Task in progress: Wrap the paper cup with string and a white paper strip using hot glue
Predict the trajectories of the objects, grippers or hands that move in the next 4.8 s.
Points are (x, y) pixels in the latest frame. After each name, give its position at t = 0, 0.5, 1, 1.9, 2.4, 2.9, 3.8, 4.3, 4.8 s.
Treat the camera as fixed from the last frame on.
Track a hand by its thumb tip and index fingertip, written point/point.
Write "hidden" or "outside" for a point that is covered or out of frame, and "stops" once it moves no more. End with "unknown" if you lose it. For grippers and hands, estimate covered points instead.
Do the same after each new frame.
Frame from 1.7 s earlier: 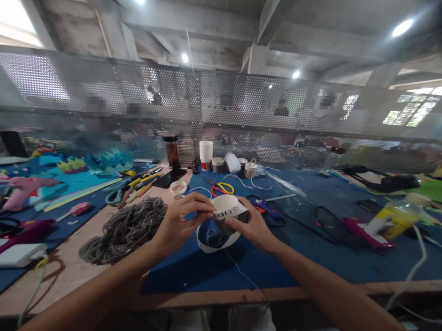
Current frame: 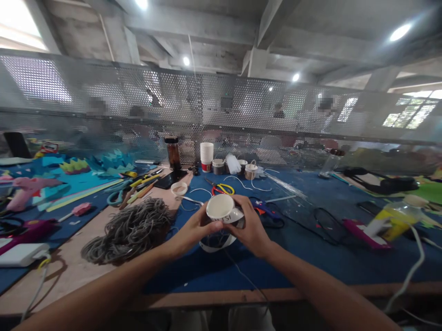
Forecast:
string-wrapped paper cup: (221, 212) (212, 205) (210, 206) (208, 205) (203, 203) (206, 207) (201, 203) stops
white lettered strip: (219, 246) (233, 242) (234, 241) (221, 242) (223, 232) (225, 234) (214, 242) (216, 238) (216, 238)
blue hot glue gun: (268, 211) (268, 211) (268, 211) (268, 211) (268, 211) (268, 211) (268, 211) (261, 206) (263, 202)
left hand: (223, 224)/(225, 201) (213, 210)/(215, 198) (218, 214)/(213, 198) (218, 213)/(210, 197) (212, 210)/(207, 195) (216, 218)/(208, 193) (213, 208)/(209, 197) (213, 214)/(210, 199) (212, 215)/(210, 199)
right hand: (221, 225)/(228, 199) (229, 216)/(229, 206) (230, 216)/(228, 206) (228, 227)/(220, 218) (267, 202)/(271, 206) (241, 203)/(237, 202) (220, 226)/(210, 211) (268, 202)/(275, 209) (262, 201)/(267, 209)

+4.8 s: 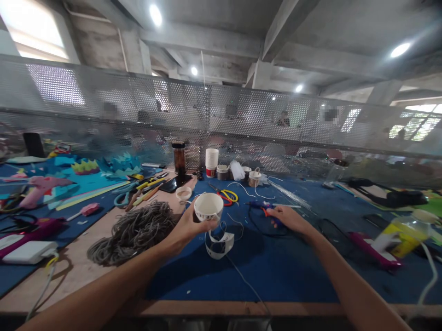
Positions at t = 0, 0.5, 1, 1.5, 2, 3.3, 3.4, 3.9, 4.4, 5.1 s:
blue hot glue gun: (267, 210) (259, 190) (256, 208) (254, 215) (254, 218) (255, 219) (255, 219) (256, 217) stops
right hand: (266, 208)/(271, 218) (256, 197)/(256, 205) (246, 219)/(246, 227) (244, 226)/(245, 228) (245, 228)/(247, 229) (245, 228)/(251, 230) (245, 228)/(251, 231) (246, 227)/(250, 228) (247, 226)/(251, 228) (247, 223)/(250, 224)

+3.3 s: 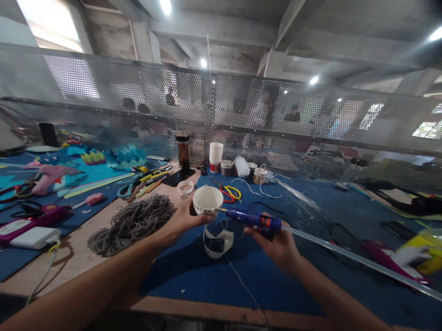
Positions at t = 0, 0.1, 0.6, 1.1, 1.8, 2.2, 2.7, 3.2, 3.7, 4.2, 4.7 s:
blue hot glue gun: (257, 222) (257, 222) (259, 220) (260, 220) (260, 218) (261, 214) stops
left hand: (215, 215)/(213, 196) (215, 216)/(213, 196) (214, 216)/(213, 198) (214, 216)/(213, 199) (215, 218)/(214, 200) (214, 218)/(214, 198) (213, 220)/(214, 199) (214, 221)/(215, 205) (212, 224)/(216, 201) (212, 227)/(216, 203) (211, 222)/(216, 207)
right hand: (247, 229)/(253, 232) (246, 229)/(252, 232) (247, 228)/(252, 229) (248, 227)/(253, 229) (249, 224)/(252, 224) (250, 222)/(249, 221) (251, 220)/(249, 219) (252, 219)/(252, 222) stops

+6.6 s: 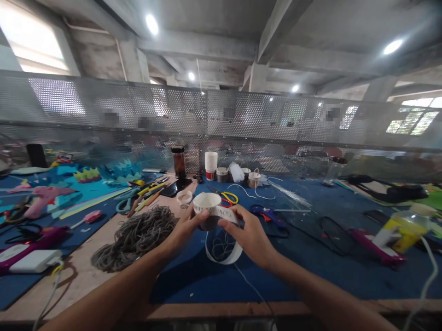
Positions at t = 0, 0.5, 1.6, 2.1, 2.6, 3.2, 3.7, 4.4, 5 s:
string-wrapped paper cup: (207, 211) (208, 213) (210, 221) (210, 222) (210, 226) (212, 229) (219, 222) (217, 222) (215, 223)
white lettered strip: (233, 245) (238, 238) (236, 239) (236, 238) (236, 237) (223, 237) (221, 239) (229, 237) (228, 237)
left hand: (209, 209)/(212, 197) (207, 211)/(214, 200) (202, 216)/(216, 209) (200, 216)/(218, 210) (197, 219)/(216, 216) (201, 215)/(222, 216) (208, 208)/(225, 210) (213, 213)/(224, 206) (212, 213)/(222, 209)
right hand: (219, 221)/(223, 218) (231, 210)/(230, 213) (228, 213)/(229, 216) (227, 214)/(229, 216) (227, 216)/(230, 216) (226, 217)/(223, 203) (232, 209)/(230, 197) (229, 213)/(231, 198) (228, 211)/(231, 199)

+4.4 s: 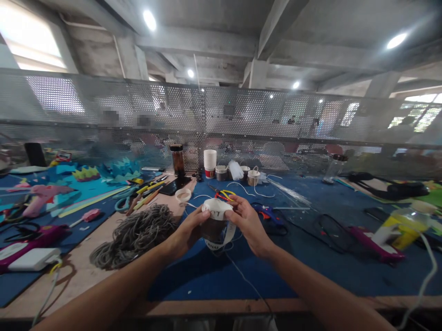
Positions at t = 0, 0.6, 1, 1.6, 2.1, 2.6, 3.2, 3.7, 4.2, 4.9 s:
string-wrapped paper cup: (215, 221) (213, 221) (212, 219) (210, 217) (211, 217) (210, 219) (209, 216) (207, 215) (212, 222) (210, 215)
short white string: (243, 188) (243, 188) (243, 188) (243, 188) (243, 188) (238, 185) (244, 187) (256, 231) (245, 222) (227, 212)
right hand: (226, 211)/(229, 197) (226, 210)/(229, 197) (231, 219)/(222, 205) (233, 213)/(221, 203) (250, 189)/(248, 188) (236, 186)/(238, 181) (244, 175)/(243, 178) (250, 212)/(253, 218) (242, 204)/(248, 211) (235, 212)/(232, 212)

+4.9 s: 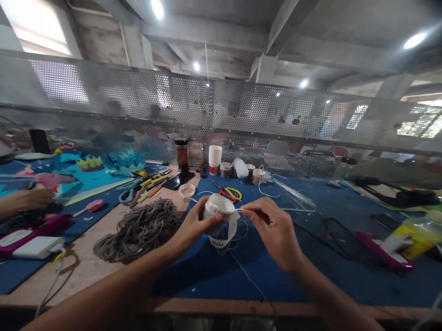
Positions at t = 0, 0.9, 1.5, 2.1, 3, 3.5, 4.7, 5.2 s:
white lettered strip: (231, 229) (224, 238) (229, 234) (230, 235) (233, 236) stops
short white string: (238, 211) (221, 214) (226, 214) (229, 217) (234, 218) (237, 217) (237, 217) (234, 222)
right hand: (245, 212)/(241, 212) (233, 225)/(221, 213) (242, 220)/(230, 212) (241, 223)/(228, 216) (244, 224)/(231, 217) (246, 225)/(234, 218) (243, 223)/(230, 212) (240, 222)/(231, 219)

